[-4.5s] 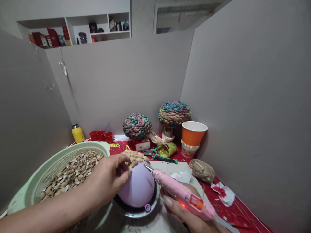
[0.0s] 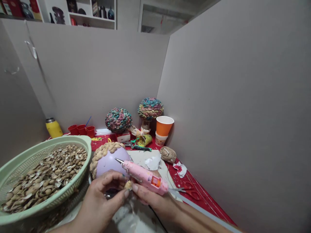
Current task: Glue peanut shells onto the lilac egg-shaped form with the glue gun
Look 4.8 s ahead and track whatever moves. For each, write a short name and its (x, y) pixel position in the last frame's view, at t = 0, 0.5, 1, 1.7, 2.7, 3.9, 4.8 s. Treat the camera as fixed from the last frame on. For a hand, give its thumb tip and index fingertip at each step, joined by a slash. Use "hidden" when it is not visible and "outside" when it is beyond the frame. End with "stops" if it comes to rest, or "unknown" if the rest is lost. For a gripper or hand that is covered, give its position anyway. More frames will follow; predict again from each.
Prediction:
pink glue gun: (144, 177) (146, 179) (148, 181) (147, 185) (151, 179) (145, 197) (145, 195)
peanut shell: (128, 186) (127, 187) (130, 194) (130, 199) (116, 183) (114, 177) (115, 178)
left hand: (131, 191)/(129, 187) (125, 186)/(125, 179) (128, 191)/(127, 189) (129, 197)/(126, 190) (115, 184)/(109, 181) (113, 178)/(108, 174) (114, 177)/(109, 173)

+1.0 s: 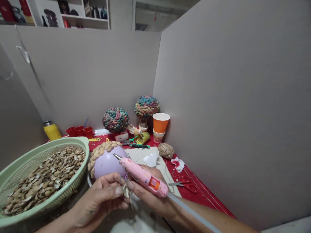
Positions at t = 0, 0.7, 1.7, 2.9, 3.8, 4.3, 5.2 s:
pink glue gun: (143, 177) (143, 181) (146, 174) (142, 193) stops
peanut shell: (126, 190) (126, 195) (113, 181) (111, 175) (112, 176) (111, 174) (110, 172)
left hand: (125, 188)/(124, 186) (125, 193)/(122, 187) (111, 181)/(107, 180) (110, 176)/(105, 173) (111, 175)/(106, 172) (109, 174)/(104, 170) (108, 173)/(104, 169)
right hand: (126, 181)/(134, 186) (126, 184)/(130, 187) (133, 182)/(140, 185) (129, 194)/(142, 196) (128, 189)/(142, 194) (134, 186)/(145, 193) (131, 190)/(143, 193)

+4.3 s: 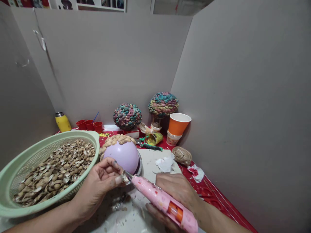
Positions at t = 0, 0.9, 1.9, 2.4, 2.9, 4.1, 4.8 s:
peanut shell: (124, 177) (124, 174) (122, 173) (121, 171) (120, 170) (124, 175) (123, 172)
left hand: (124, 177)/(117, 170) (121, 175)/(116, 169) (121, 173)/(115, 167) (120, 173)/(114, 164) (118, 171)/(113, 158) (122, 175)/(116, 163) (121, 173)/(115, 161)
right hand: (151, 194)/(165, 206) (148, 199)/(163, 204) (149, 200)/(163, 205) (147, 203)/(160, 204) (146, 201)/(161, 203) (146, 208)/(161, 207) (145, 206)/(159, 207)

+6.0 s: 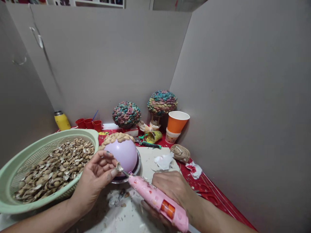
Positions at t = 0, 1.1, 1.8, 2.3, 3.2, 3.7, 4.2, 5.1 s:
pink glue gun: (156, 200) (152, 161) (152, 171) stops
lilac egg-shaped balloon with shell covering: (121, 152) (121, 152) (121, 152) (119, 157) (121, 162) stops
peanut shell: (119, 168) (100, 162) (93, 155) (106, 146) (115, 147) stops
left hand: (116, 168)/(111, 157) (99, 163)/(88, 148) (90, 156)/(85, 149) (110, 146)/(104, 143) (115, 149)/(114, 149) (117, 148)/(116, 149) (115, 150)/(116, 149) (113, 150)/(117, 146)
right hand: (145, 197)/(158, 201) (159, 165)/(159, 163) (138, 142)/(139, 140) (119, 134)/(115, 133) (123, 139)/(121, 136) stops

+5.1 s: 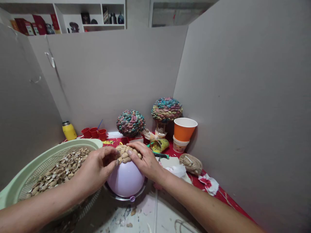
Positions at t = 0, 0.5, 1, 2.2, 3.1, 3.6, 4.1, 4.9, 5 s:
lilac egg-shaped balloon with shell covering: (126, 174) (126, 174) (124, 174) (116, 178) (114, 177) (113, 177) (112, 178) (119, 176) (120, 175)
left hand: (117, 161)/(121, 158) (119, 162)/(121, 161) (114, 143)/(116, 144) (125, 149)/(129, 146) (122, 143)/(129, 156) (121, 142)/(129, 158) (121, 142)/(129, 157) (121, 160)/(126, 142) (121, 159)/(126, 143)
right hand: (128, 150)/(125, 148) (129, 151)/(126, 147) (130, 151)/(126, 147) (130, 166)/(119, 165) (127, 165)/(122, 152) (129, 166)/(119, 164) (130, 168)/(118, 163) (134, 155)/(132, 140) (132, 156)/(131, 140)

